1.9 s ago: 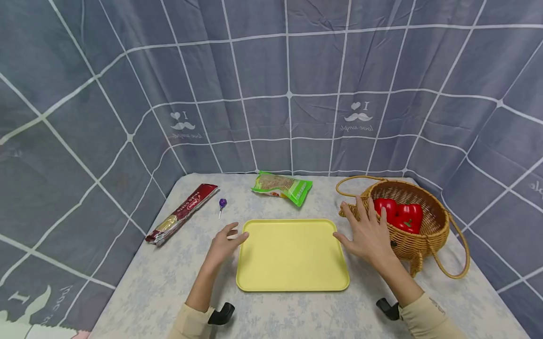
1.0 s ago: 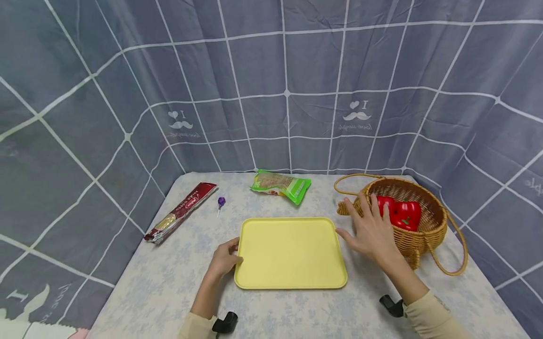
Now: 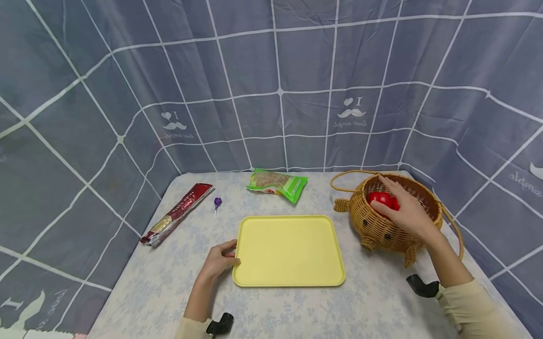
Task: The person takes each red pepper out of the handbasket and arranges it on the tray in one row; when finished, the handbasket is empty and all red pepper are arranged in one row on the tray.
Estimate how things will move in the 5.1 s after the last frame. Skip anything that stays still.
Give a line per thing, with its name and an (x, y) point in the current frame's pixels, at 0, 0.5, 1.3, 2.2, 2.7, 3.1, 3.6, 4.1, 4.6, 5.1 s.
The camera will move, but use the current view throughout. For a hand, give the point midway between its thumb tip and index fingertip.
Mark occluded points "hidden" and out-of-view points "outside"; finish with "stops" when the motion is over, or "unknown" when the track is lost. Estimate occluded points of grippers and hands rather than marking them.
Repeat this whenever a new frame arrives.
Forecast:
red bell pepper: hidden hidden hidden hidden hidden hidden (375, 202) (377, 201) (379, 198) (385, 191)
right hand: (374, 189) (387, 183) (373, 197) (370, 205) (369, 208) unknown

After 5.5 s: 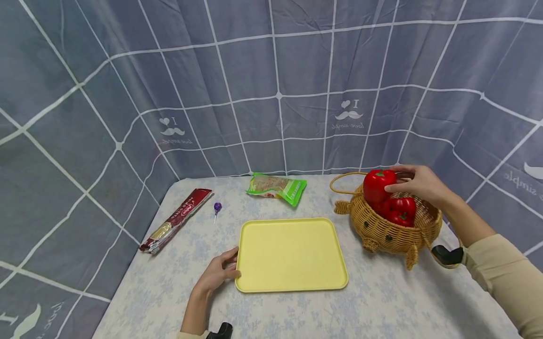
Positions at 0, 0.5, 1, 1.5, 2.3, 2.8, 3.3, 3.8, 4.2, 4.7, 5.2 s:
red bell pepper: (378, 186) (351, 188) (327, 188) (303, 194) (270, 210) (255, 220) stops
right hand: (385, 178) (356, 180) (331, 182) (305, 189) (270, 206) (254, 215) (253, 220) (253, 221) (252, 221) (256, 217) (283, 195)

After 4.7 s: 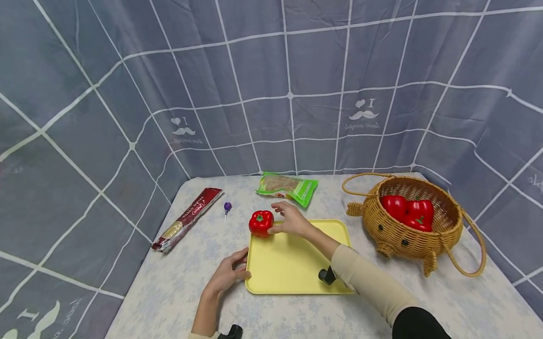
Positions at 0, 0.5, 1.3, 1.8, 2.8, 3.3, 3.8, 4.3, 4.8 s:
right hand: (266, 218) (294, 196) (342, 182) (374, 182) (407, 197) (412, 212) unknown

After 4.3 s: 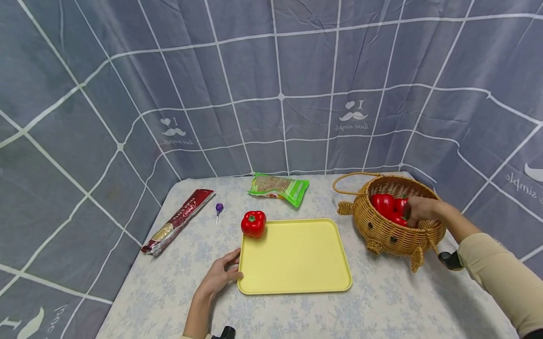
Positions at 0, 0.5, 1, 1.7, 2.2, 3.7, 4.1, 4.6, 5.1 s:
red bell pepper: (399, 220) (397, 219) (397, 218) (397, 207) (400, 192) (338, 187) (320, 199) (291, 219) (281, 223)
right hand: (408, 226) (395, 222) (393, 218) (396, 199) (402, 183) (339, 179) (320, 193) (289, 215) (279, 219)

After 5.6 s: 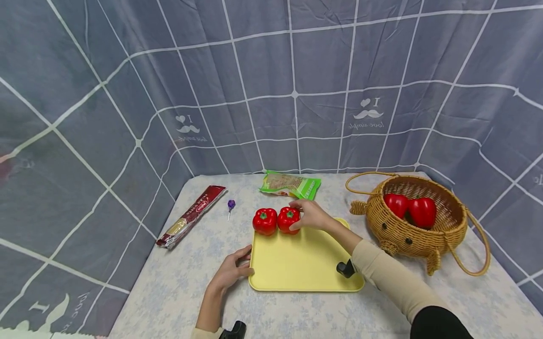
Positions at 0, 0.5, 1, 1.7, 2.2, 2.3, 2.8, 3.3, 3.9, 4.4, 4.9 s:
right hand: (286, 217) (285, 217) (285, 216) (294, 194) (304, 189) (308, 187) (349, 175) (381, 169) (390, 181) (390, 193) (393, 197)

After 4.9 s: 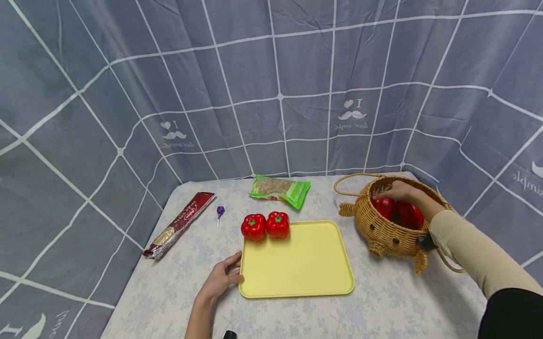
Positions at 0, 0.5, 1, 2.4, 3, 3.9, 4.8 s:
red bell pepper: (384, 207) (384, 207) (383, 208) (385, 200) (389, 196) (389, 188) (357, 182)
right hand: (380, 197) (379, 202) (381, 204) (382, 191) (388, 187) (390, 177) (361, 171)

